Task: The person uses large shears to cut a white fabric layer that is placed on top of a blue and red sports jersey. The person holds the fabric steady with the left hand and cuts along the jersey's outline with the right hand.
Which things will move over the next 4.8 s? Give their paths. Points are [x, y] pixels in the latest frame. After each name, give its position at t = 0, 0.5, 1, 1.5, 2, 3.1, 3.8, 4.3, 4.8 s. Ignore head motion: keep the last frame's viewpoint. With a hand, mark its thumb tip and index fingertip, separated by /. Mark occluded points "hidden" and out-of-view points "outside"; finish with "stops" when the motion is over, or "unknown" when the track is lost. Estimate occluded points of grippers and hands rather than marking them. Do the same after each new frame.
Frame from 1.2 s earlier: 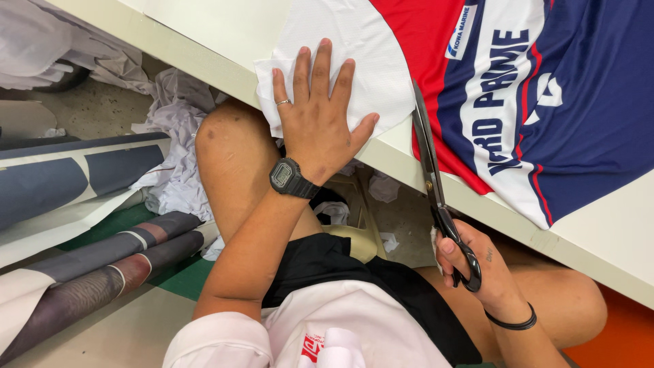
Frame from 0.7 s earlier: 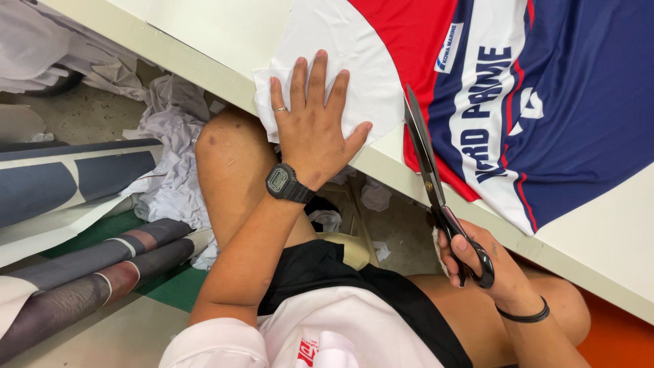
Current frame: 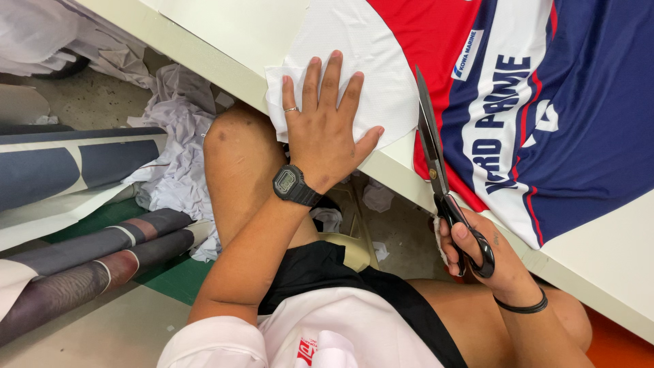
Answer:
large black-handled shears: [440, 180] [447, 177] [462, 166] [454, 150] [454, 149] [455, 115] [463, 109] [458, 84] [451, 81]
right hand: [457, 222]/[444, 236] [457, 217]/[460, 238] [487, 208]/[478, 224] [474, 188]/[472, 209] [467, 188]/[475, 209] [482, 153]/[485, 177] [488, 148]/[504, 169] [491, 121]/[497, 146] [483, 120]/[490, 141]

